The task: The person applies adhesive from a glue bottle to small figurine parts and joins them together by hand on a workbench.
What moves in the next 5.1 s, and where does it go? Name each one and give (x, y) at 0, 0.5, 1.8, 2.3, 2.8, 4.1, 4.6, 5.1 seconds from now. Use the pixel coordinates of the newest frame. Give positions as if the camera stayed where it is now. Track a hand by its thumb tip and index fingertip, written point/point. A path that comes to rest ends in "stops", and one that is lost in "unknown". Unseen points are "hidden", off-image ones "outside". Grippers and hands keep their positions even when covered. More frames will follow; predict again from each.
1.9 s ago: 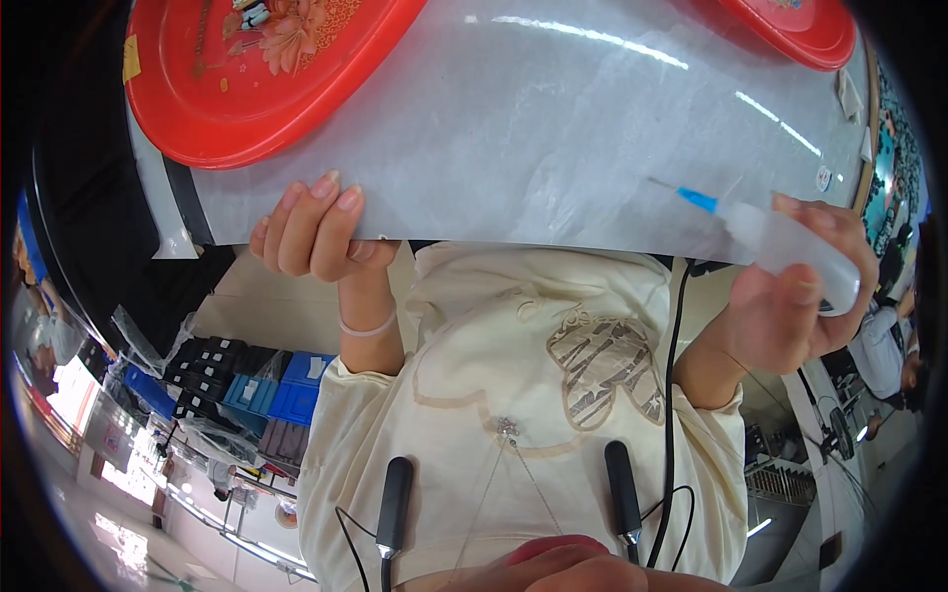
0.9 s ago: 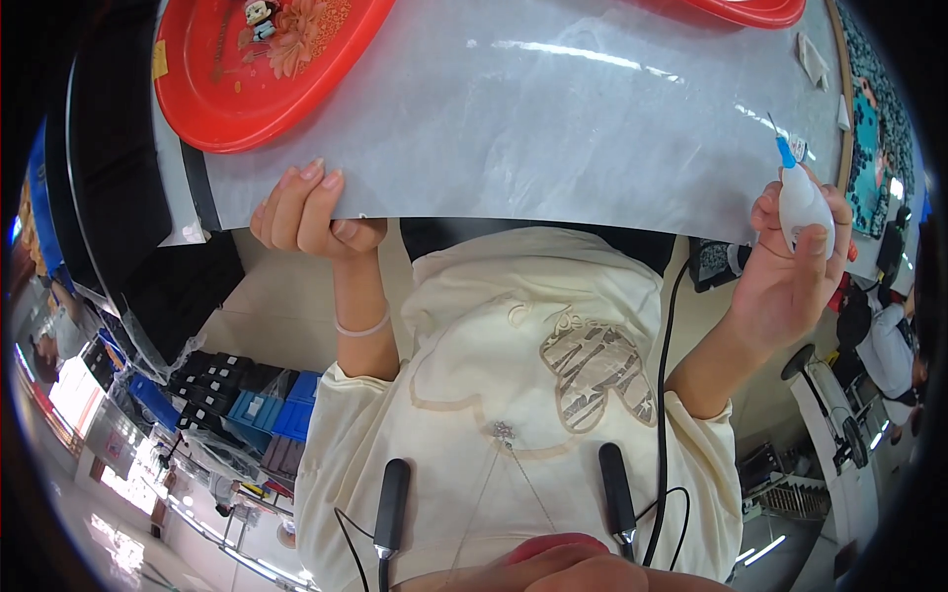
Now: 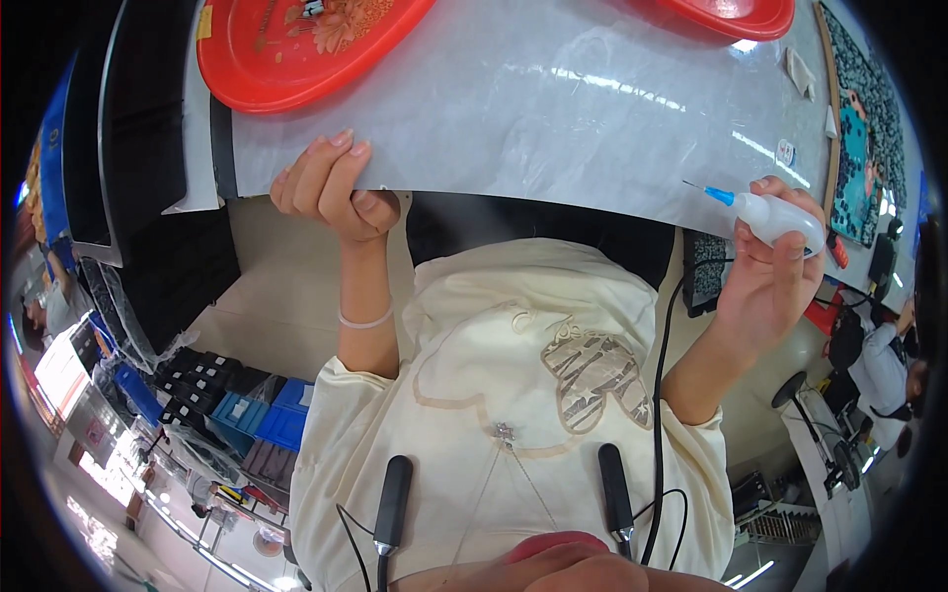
white glue bottle with blue needle tip: (775, 221) (766, 207) (766, 220) (763, 218) (768, 220) (550, 209) (543, 220) (558, 205)
right hand: (801, 237)/(783, 188) (804, 225)/(770, 170) (794, 221)/(779, 187) (793, 215)/(779, 180) (784, 220)/(782, 184) (526, 229)/(563, 150) (511, 253)/(548, 167) (535, 256)/(574, 168)

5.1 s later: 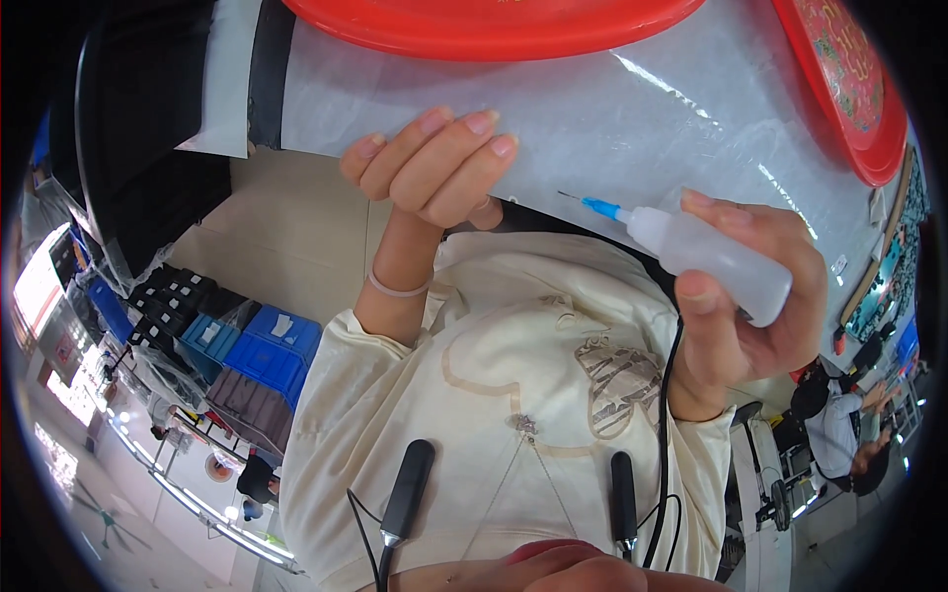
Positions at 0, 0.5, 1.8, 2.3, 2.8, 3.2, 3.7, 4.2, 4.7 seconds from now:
white glue bottle with blue needle tip: (711, 259) (704, 277) (741, 271) (736, 266) (748, 274) (753, 283) (777, 287) (769, 285) (782, 289)
right hand: (674, 300)/(734, 228) (655, 306)/(726, 234) (704, 284)/(774, 232) (710, 283)/(776, 228) (716, 282)/(777, 229) (733, 295)/(772, 236) (779, 305)/(807, 254) (755, 301)/(792, 249) (774, 300)/(805, 248)

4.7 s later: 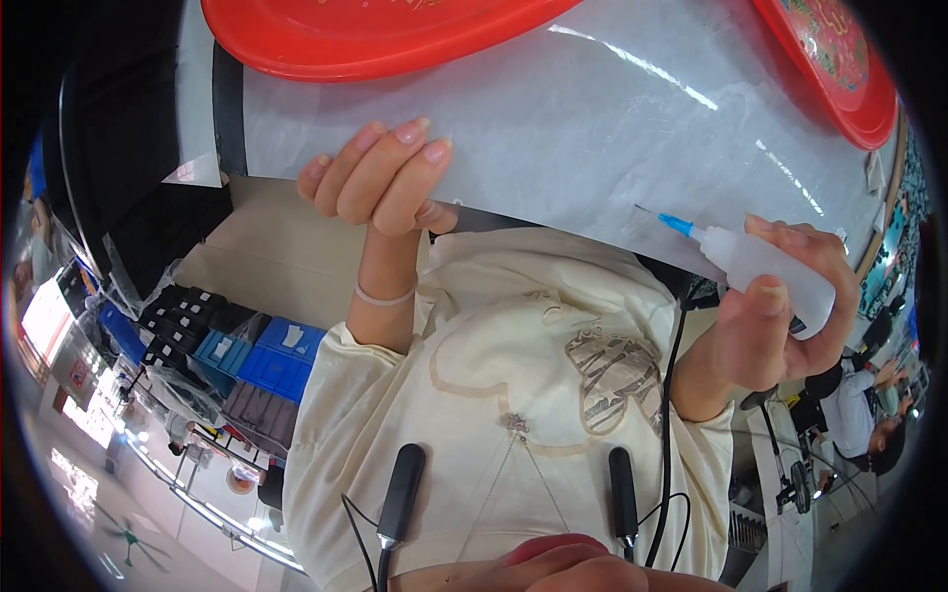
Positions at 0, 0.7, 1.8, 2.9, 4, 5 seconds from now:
white glue bottle with blue needle tip: (769, 275) (794, 287) (785, 301) (826, 314) (848, 302) (853, 277)
left hand: (423, 208)/(436, 155) (418, 207)/(439, 155) (416, 197)/(434, 152) (415, 201)/(430, 148) (398, 167)/(399, 126) (405, 157)/(399, 119)
right hand: (759, 288)/(794, 227) (799, 306)/(825, 254) (783, 299)/(811, 261) (841, 337)/(847, 280) (861, 314)/(866, 280) (871, 291)/(858, 242)

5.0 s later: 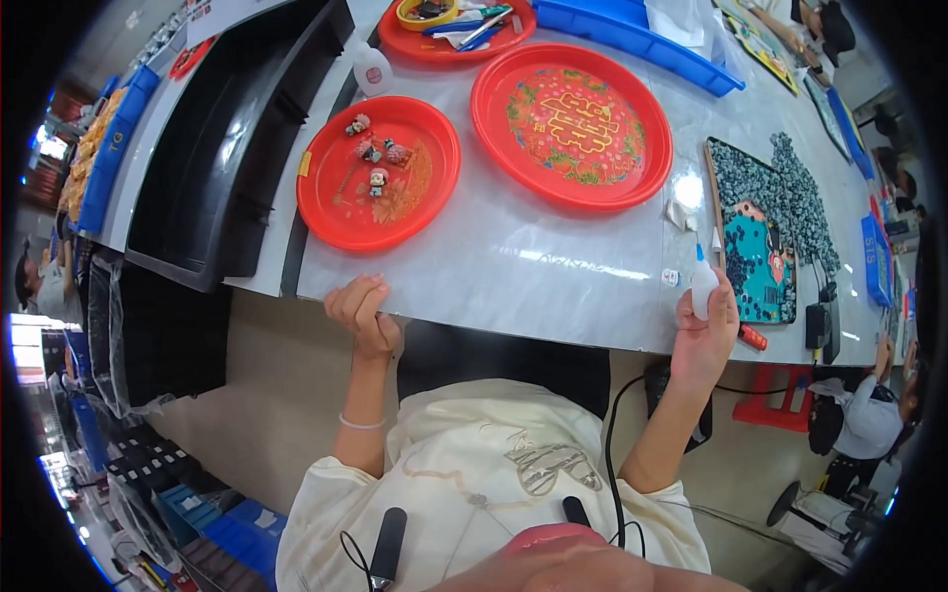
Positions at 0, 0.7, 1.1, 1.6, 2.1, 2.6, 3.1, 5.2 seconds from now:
white glue bottle with blue needle tip: (704, 287) (702, 246) (695, 235) stops
red lighter with black top: (751, 337) (751, 337) (751, 337) (751, 337) (751, 337) (751, 337) hidden (753, 249)
right hand: (729, 284)/(710, 268) (701, 255)/(723, 234) (692, 250)/(720, 223) (703, 292)/(719, 285) (703, 293)/(712, 287) (703, 252)/(727, 233) (744, 287)/(751, 262) (762, 226)/(746, 233)

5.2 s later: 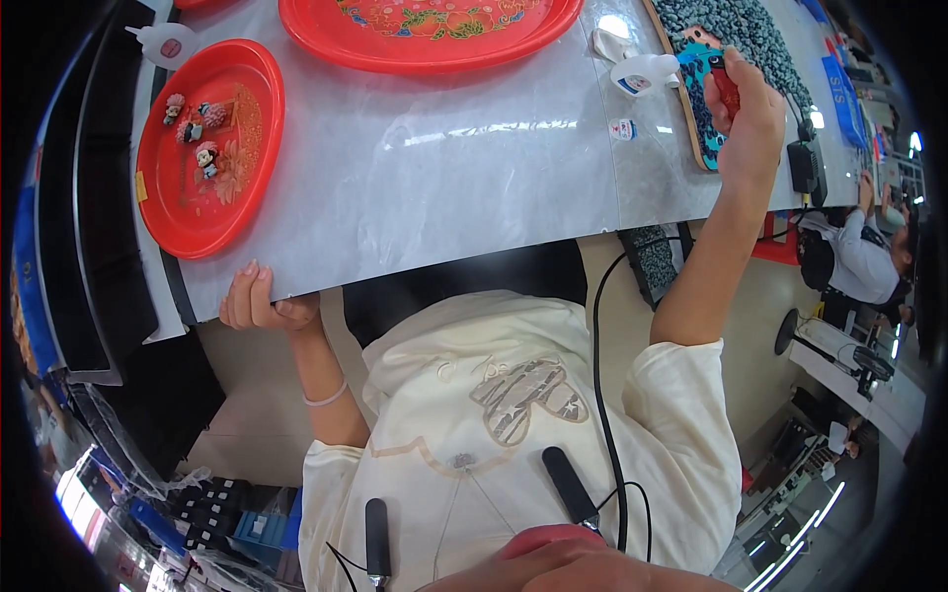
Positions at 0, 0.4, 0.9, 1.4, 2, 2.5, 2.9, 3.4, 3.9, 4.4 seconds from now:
red lighter with black top: (726, 86) (724, 90) (744, 119) (737, 209) (726, 89) stops
right hand: (734, 57)/(710, 66) (734, 55)/(709, 80) (765, 88)/(723, 115) (745, 198)/(727, 191) (736, 62)/(712, 80) (736, 55)/(707, 68) (741, 55)/(709, 63) (736, 51)/(712, 72) (736, 52)/(712, 61) (741, 55)/(713, 77)

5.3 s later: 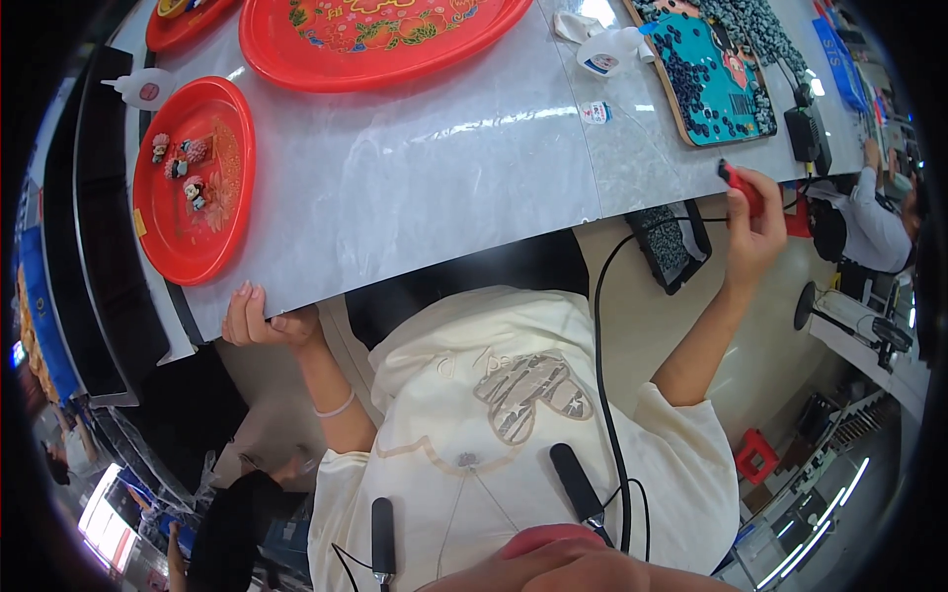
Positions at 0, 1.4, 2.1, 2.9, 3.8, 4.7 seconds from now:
red lighter with black top: (741, 186) (769, 161) (767, 157) stops
crumpled white tissue: (575, 27) (575, 27) (575, 27) (771, 98) (720, 157) (721, 165)
left hand: (272, 318)/(256, 290) (275, 317)/(260, 289) (294, 295)/(279, 268) (274, 304)/(256, 275) (267, 306)/(249, 279) (266, 309)/(249, 276)
right hand: (735, 186)/(744, 173) (769, 159)/(773, 146) (655, 34)/(613, 3) (777, 116)/(778, 111) (725, 205)/(719, 161) (727, 216)/(721, 175)

